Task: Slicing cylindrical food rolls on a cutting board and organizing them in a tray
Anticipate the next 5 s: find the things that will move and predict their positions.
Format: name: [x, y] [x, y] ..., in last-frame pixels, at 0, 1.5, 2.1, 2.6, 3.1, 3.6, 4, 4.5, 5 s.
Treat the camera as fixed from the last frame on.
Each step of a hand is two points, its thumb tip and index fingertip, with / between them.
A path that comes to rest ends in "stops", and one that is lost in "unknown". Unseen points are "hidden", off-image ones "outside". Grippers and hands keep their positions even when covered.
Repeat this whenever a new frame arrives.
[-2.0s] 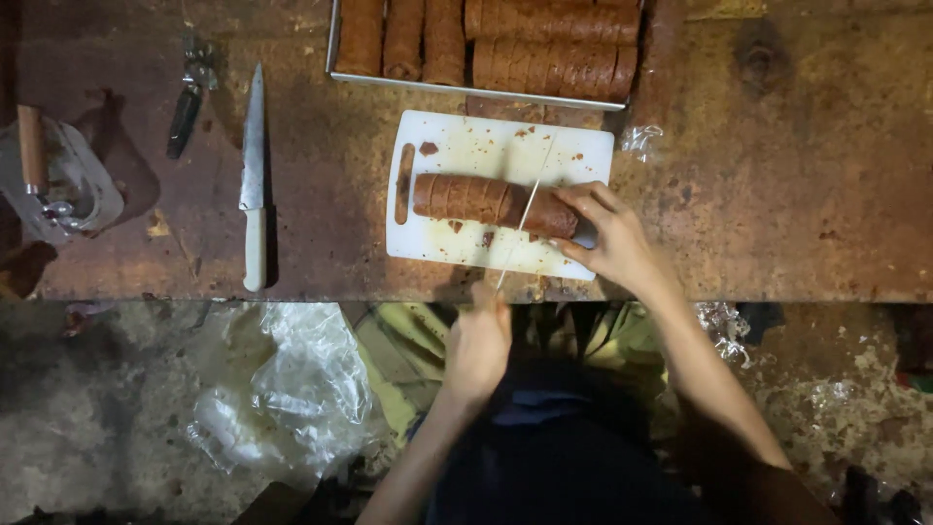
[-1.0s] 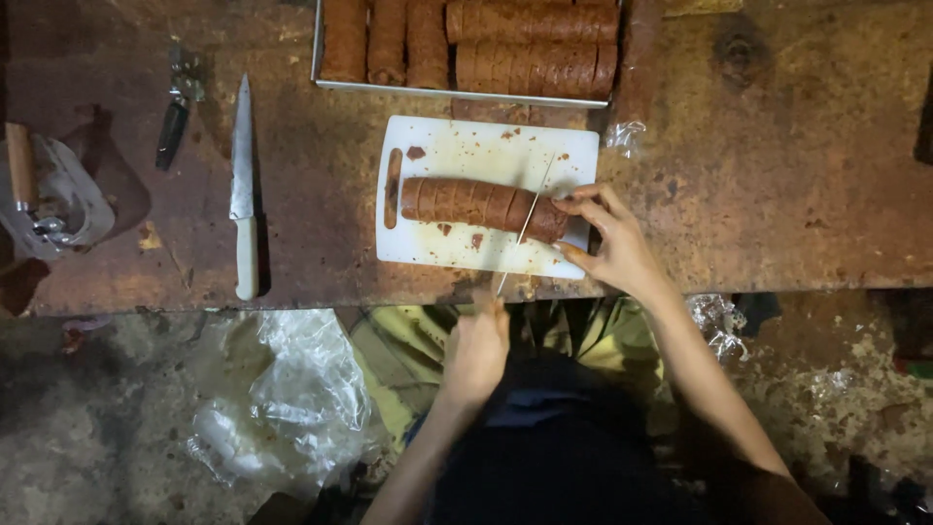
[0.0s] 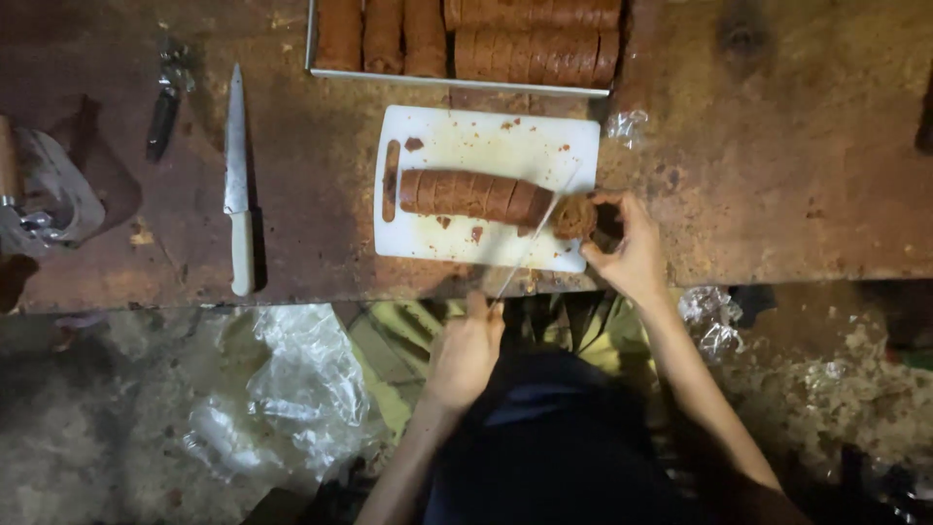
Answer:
white-handled knife: [528, 245] [335, 156] [335, 156] [335, 156] [335, 156] [335, 156] [335, 156] [335, 156] [371, 185]
brown food roll: [484, 197] outside outside hidden hidden hidden hidden hidden hidden
brown food roll: [640, 55] [640, 55] [653, 62] [664, 67] [522, 200] [518, 156] [486, 186] [476, 195] [482, 193]
clear plastic wrapper: [636, 85] [636, 85] [636, 85] [655, 84] [503, 211] [278, 244] [265, 393] stops
left hand: [497, 312]/[478, 306] outside outside [441, 193]/[445, 170] [476, 216]/[490, 213] [203, 365]/[192, 359] [316, 444]/[306, 433] [348, 222]/[321, 224] [407, 262]/[400, 252]
right hand: [585, 243]/[596, 199] outside outside [635, 115]/[657, 103] [500, 249]/[532, 179] [507, 196]/[501, 146] [480, 218]/[474, 156] [459, 221]/[440, 172] [458, 220]/[449, 172]

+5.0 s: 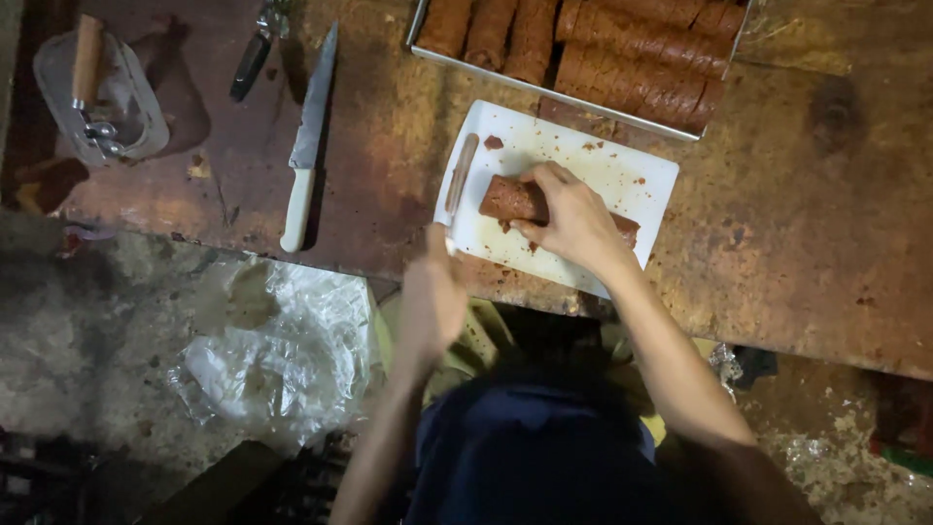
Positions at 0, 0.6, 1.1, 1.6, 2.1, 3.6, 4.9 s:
white-handled knife: [455, 182] [515, 157] [475, 272] [541, 155] [493, 274] [580, 160] [551, 246]
left hand: [465, 264]/[458, 252] [500, 229]/[483, 234] [465, 329]/[451, 333] [524, 221]/[507, 234] [470, 340]/[468, 337] [558, 228]/[537, 234] [526, 311]/[506, 313]
right hand: [520, 233]/[522, 184] [514, 225]/[529, 192] [525, 236]/[529, 192] [529, 230]/[543, 197] [538, 246]/[543, 189] [561, 243]/[575, 203] [583, 248]/[592, 211]

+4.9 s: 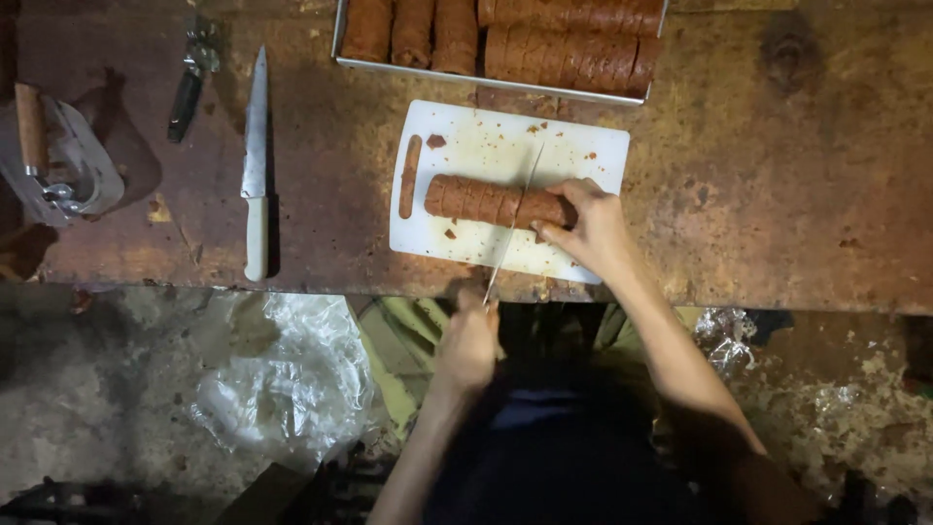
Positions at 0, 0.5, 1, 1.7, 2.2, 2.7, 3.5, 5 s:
white-handled knife: [507, 241] [532, 226] [522, 244] [585, 184] [522, 286] [593, 206] [531, 272] [321, 182]
brown food roll: [501, 206] [501, 206] [501, 206] [501, 206] [501, 206] [501, 206] [501, 206] outside
left hand: [496, 308]/[480, 313] [519, 289]/[499, 291] [505, 308]/[494, 322] [562, 240]/[542, 244] [501, 345]/[485, 354] [571, 260]/[549, 265] [487, 336]/[462, 324] outside
right hand: [544, 237]/[547, 198] [557, 251]/[562, 203] [561, 247]/[570, 216] [566, 248]/[584, 221] [567, 246]/[584, 214] [576, 252]/[592, 227] [597, 262]/[614, 232] outside

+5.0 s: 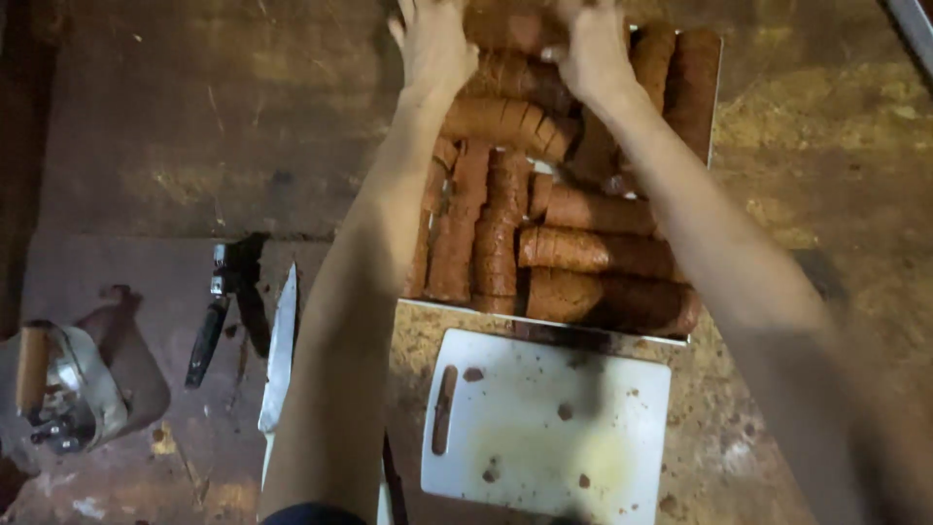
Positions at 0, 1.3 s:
brown food roll: [513, 76] [503, 130]
brown food roll: [513, 25] [493, 103]
metal tray of food rolls: [554, 168] [600, 168]
left hand: [473, 41]/outside [428, 294]/[446, 315]
right hand: [540, 55]/[549, 0] [595, 306]/[593, 298]

